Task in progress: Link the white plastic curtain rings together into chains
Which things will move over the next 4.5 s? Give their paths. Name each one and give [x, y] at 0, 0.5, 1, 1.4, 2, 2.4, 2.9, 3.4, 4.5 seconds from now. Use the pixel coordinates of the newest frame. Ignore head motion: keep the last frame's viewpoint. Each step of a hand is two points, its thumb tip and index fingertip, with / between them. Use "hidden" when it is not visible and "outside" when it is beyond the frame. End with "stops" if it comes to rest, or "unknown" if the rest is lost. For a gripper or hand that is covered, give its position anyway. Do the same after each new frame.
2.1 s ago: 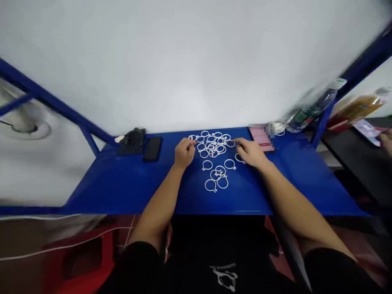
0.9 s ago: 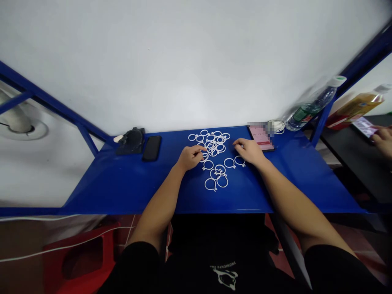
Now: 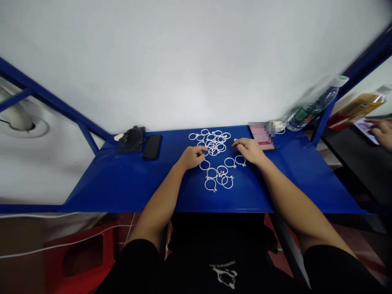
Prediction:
white plastic curtain ring: hidden hidden [233, 146] [232, 146] [233, 145] [232, 146] [234, 152] [237, 160] [237, 160]
left hand: [202, 155]/[208, 152] [204, 154]/[207, 152] [199, 146]/[199, 141] [196, 149]/[200, 144] [199, 150]/[202, 147] [203, 153]/[203, 151] [201, 147]/[200, 147] [200, 144]/[197, 147] [203, 145]/[199, 147]
right hand: [238, 145]/[231, 147] [239, 145]/[230, 144] [234, 146]/[229, 139] [236, 148]/[229, 141] [232, 145]/[230, 139] [232, 147]/[229, 140] [232, 151]/[227, 142] [236, 145]/[229, 142] [226, 157]/[224, 159]

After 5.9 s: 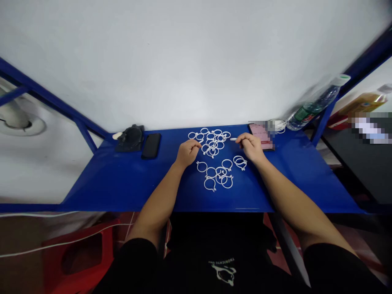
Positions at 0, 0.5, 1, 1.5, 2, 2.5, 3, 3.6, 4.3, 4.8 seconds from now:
white plastic curtain ring: [199, 142] [200, 144] [199, 145] [201, 151] [204, 153] [204, 153] [204, 153] [201, 162] stops
white plastic curtain ring: [234, 140] [236, 143] [235, 137] [231, 140] [230, 142] [229, 145] [230, 147] [231, 152] hidden hidden
left hand: [195, 147]/[201, 149] [194, 147]/[198, 149] [194, 145]/[198, 141] [203, 150]/[205, 148] [206, 155]/[207, 153] [206, 157]/[208, 154] [205, 156]/[208, 153] [205, 150]/[205, 150] [200, 148]/[201, 149] [200, 142]/[201, 142]
right hand: [242, 141]/[237, 143] [239, 138]/[234, 136] [234, 142]/[232, 137] [232, 143]/[227, 144] [234, 148]/[228, 149] [228, 147]/[228, 148] [227, 147]/[226, 150] [228, 153]/[228, 155] [221, 156]/[212, 152] [219, 158]/[210, 156]

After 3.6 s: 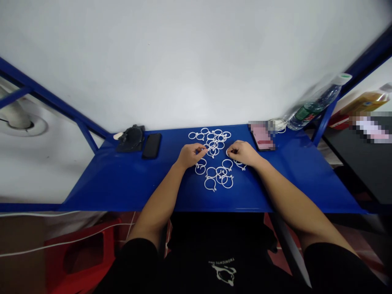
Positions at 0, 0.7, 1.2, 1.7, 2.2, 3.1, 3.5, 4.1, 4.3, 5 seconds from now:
white plastic curtain ring: hidden hidden hidden [231, 139] [235, 139] [231, 139] [231, 139] [228, 153] [228, 153] hidden
white plastic curtain ring: hidden hidden [196, 144] [190, 136] [192, 140] [198, 143] [196, 139] [202, 143] [201, 149] hidden
left hand: [205, 150]/[205, 150] [201, 148]/[201, 149] [200, 142]/[201, 142] [190, 138]/[192, 135] [187, 142]/[193, 143] [194, 142]/[199, 139] [194, 141]/[200, 135] [201, 145]/[205, 138] [203, 147]/[208, 147] [206, 150]/[207, 147]
right hand: [228, 153]/[228, 155] [222, 156]/[212, 152] [219, 158]/[211, 156] [234, 138]/[231, 137] [238, 139]/[232, 139] [230, 140]/[232, 135] [230, 140]/[228, 137] [230, 143]/[224, 141] [227, 144]/[221, 144] [224, 153]/[222, 152]

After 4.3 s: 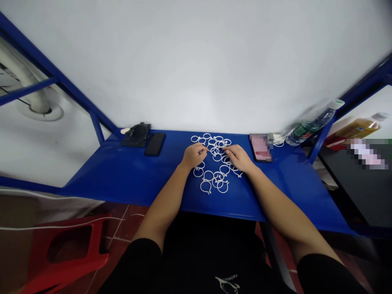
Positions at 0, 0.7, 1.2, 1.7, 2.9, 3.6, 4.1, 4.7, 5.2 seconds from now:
white plastic curtain ring: hidden hidden hidden hidden [233, 148] [236, 143] [234, 144] [229, 149] [224, 159]
left hand: [204, 151]/[208, 151] [206, 154]/[207, 151] [206, 154]/[210, 154] [216, 163]/[221, 156] [198, 141]/[201, 138] [196, 143]/[200, 144] [200, 145]/[204, 141] [198, 143]/[201, 141] [200, 151]/[204, 149]
right hand: [227, 151]/[221, 150] [222, 159]/[221, 158] [219, 165]/[221, 165] [221, 162]/[221, 158] [237, 145]/[236, 142] [240, 146]/[240, 145] [240, 148]/[240, 143] [231, 150]/[229, 148] [226, 157]/[218, 151]

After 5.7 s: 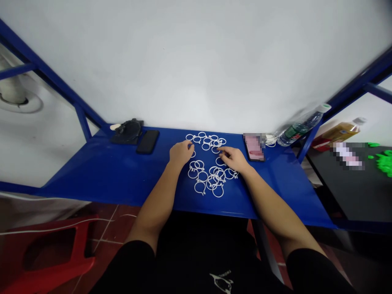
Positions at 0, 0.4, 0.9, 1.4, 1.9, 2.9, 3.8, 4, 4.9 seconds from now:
white plastic curtain ring: [192, 154] [196, 155] [201, 157] [204, 161] stops
white plastic curtain ring: [216, 149] [216, 149] [221, 156] [223, 154] [226, 149] [225, 147] [215, 160] stops
white plastic curtain ring: hidden hidden hidden [204, 153] [204, 149] [201, 145] [200, 144] [199, 146] [205, 155]
left hand: [193, 146]/[193, 144] [208, 155]/[210, 149] [203, 154]/[205, 148] [201, 150]/[203, 150] [201, 147]/[204, 144] [199, 143]/[201, 143] [194, 145]/[199, 146] [193, 145]/[198, 147] [203, 147]/[206, 147]
right hand: [221, 156]/[216, 151] [219, 155]/[214, 152] [221, 154]/[220, 147] [224, 151]/[224, 151] [227, 145]/[225, 145] [228, 151]/[225, 148] [221, 152]/[218, 146] [219, 155]/[222, 148] [223, 149]/[221, 147]

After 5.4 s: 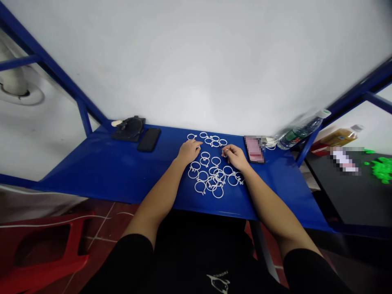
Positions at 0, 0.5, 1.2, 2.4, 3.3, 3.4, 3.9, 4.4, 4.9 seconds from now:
white plastic curtain ring: [225, 153] [223, 153] [225, 147] [221, 160] stops
left hand: [199, 148]/[203, 144] [200, 148]/[203, 147] [199, 146]/[203, 144] [193, 141]/[193, 140] [184, 140]/[186, 140] [185, 141]/[187, 141] [190, 142]/[195, 139] [202, 149]/[209, 149] [206, 148]/[209, 146]
right hand: [225, 150]/[222, 151] [227, 154]/[222, 154] [230, 151]/[226, 146] [224, 149]/[221, 144] [233, 150]/[229, 150] [234, 150]/[229, 150] stops

